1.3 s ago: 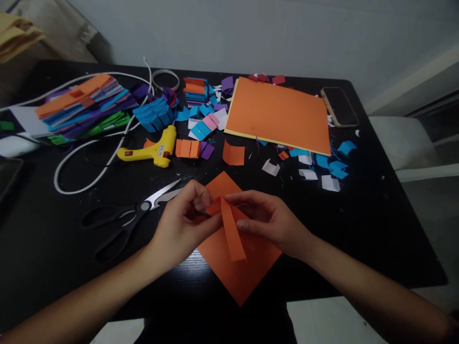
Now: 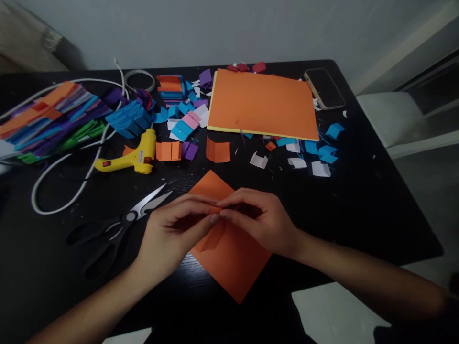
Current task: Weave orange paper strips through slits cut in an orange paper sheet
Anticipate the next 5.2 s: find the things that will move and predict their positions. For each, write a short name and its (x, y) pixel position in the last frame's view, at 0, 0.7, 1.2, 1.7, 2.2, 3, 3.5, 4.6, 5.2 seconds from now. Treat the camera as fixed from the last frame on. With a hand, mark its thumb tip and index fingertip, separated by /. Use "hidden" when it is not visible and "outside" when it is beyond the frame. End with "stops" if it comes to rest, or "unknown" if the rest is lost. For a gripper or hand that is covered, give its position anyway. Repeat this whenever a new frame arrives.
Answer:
folded orange paper strip: (212, 226) (211, 229) (209, 240) (211, 242) (216, 242) (218, 228) (212, 223) stops
left hand: (216, 216)/(222, 214) (213, 214)/(218, 212) (207, 217)/(218, 211) (202, 216)/(214, 214) (207, 216)/(211, 212) (220, 226)/(214, 222) (210, 214)/(212, 213) (216, 218)/(215, 212) (210, 210)/(218, 202)
right hand: (219, 215)/(215, 210) (220, 213)/(216, 210) (219, 216)/(215, 212) (219, 218)/(215, 215) (222, 214)/(220, 216) (223, 208)/(223, 207) (224, 208)/(217, 199) (222, 210)/(220, 210) (227, 207)/(221, 201)

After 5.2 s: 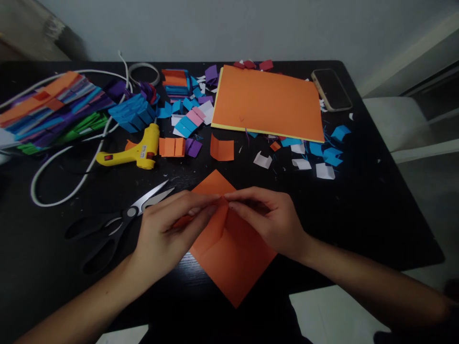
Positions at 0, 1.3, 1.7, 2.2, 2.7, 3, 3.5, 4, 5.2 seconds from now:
folded orange paper strip: (214, 225) (214, 226) (214, 224) (217, 229) (218, 231) (213, 239) (210, 241) (213, 242) (217, 249)
left hand: (213, 208)/(222, 200) (217, 214)/(216, 202) (208, 207)/(210, 207) (212, 211)/(218, 207) (201, 201)/(210, 206) (222, 216)/(221, 219) (217, 212)/(215, 216) (215, 212)/(220, 212) (215, 216)/(216, 219)
right hand: (230, 206)/(224, 200) (226, 210)/(225, 203) (230, 204)/(224, 196) (237, 201)/(226, 198) (231, 212)/(229, 205) (230, 218)/(227, 214) (227, 225)/(223, 214) (225, 222)/(225, 209) (225, 228)/(224, 215)

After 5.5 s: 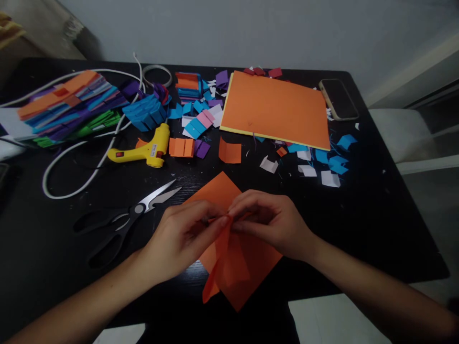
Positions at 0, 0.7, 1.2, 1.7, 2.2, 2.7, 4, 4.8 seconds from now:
folded orange paper strip: (222, 251) (223, 251) (224, 243) (219, 237) (223, 230) stops
left hand: (224, 220)/(225, 225) (221, 217)/(226, 226) (224, 215)/(227, 218) (220, 208)/(225, 222) (225, 215)/(218, 224) (224, 214)/(219, 214) (226, 217)/(225, 219) (224, 220)/(231, 215)
right hand: (232, 231)/(230, 218) (230, 233)/(230, 218) (230, 218)/(229, 207) (230, 215)/(229, 210) (231, 215)/(231, 204) (232, 214)/(232, 206) (238, 213)/(236, 217) (234, 214)/(234, 215)

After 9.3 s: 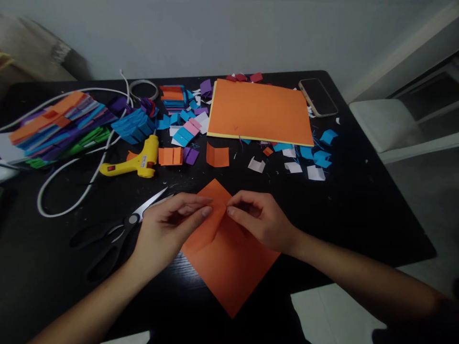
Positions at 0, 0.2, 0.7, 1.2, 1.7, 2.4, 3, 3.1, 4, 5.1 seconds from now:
folded orange paper strip: (212, 222) (207, 225) (209, 241) (205, 242) (220, 238) (222, 242) (221, 242) (221, 243) (217, 241) (212, 240)
left hand: (209, 209)/(212, 204) (192, 201)/(209, 200) (203, 219)/(212, 213) (200, 220)/(213, 217) (206, 224)/(217, 226) (206, 226)/(214, 230) (208, 228)/(218, 227) (207, 227)/(218, 226) (204, 217)/(206, 214) (211, 218)/(212, 220)
right hand: (225, 210)/(226, 215) (227, 207)/(227, 212) (222, 224)/(221, 221) (224, 223)/(222, 222) (221, 217)/(220, 215) (224, 223)/(216, 223) (223, 223)/(215, 223) (223, 223)/(215, 223) (223, 224)/(215, 217) (222, 219)/(220, 215)

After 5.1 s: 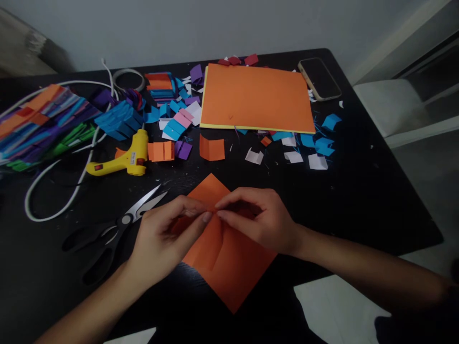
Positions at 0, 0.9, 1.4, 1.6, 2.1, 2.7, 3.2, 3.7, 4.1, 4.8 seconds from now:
folded orange paper strip: (209, 238) (211, 237) (209, 231) (208, 231) (224, 220) (235, 230) (238, 235) (220, 240) (217, 250) (207, 237)
left hand: (206, 214)/(208, 218) (207, 216)/(209, 216) (207, 215)/(210, 209) (208, 218)/(212, 212) (182, 199)/(199, 206) (209, 232)/(234, 230) (219, 260)/(242, 253) (206, 242)/(217, 258) (191, 253)/(208, 268) (204, 234)/(212, 224)
right hand: (219, 216)/(216, 211) (223, 213)/(218, 216) (221, 213)/(216, 209) (219, 211)/(217, 214) (228, 197)/(218, 188) (221, 216)/(218, 207) (216, 228)/(216, 213) (226, 217)/(216, 211) (228, 230)/(218, 228) (216, 232)/(219, 227)

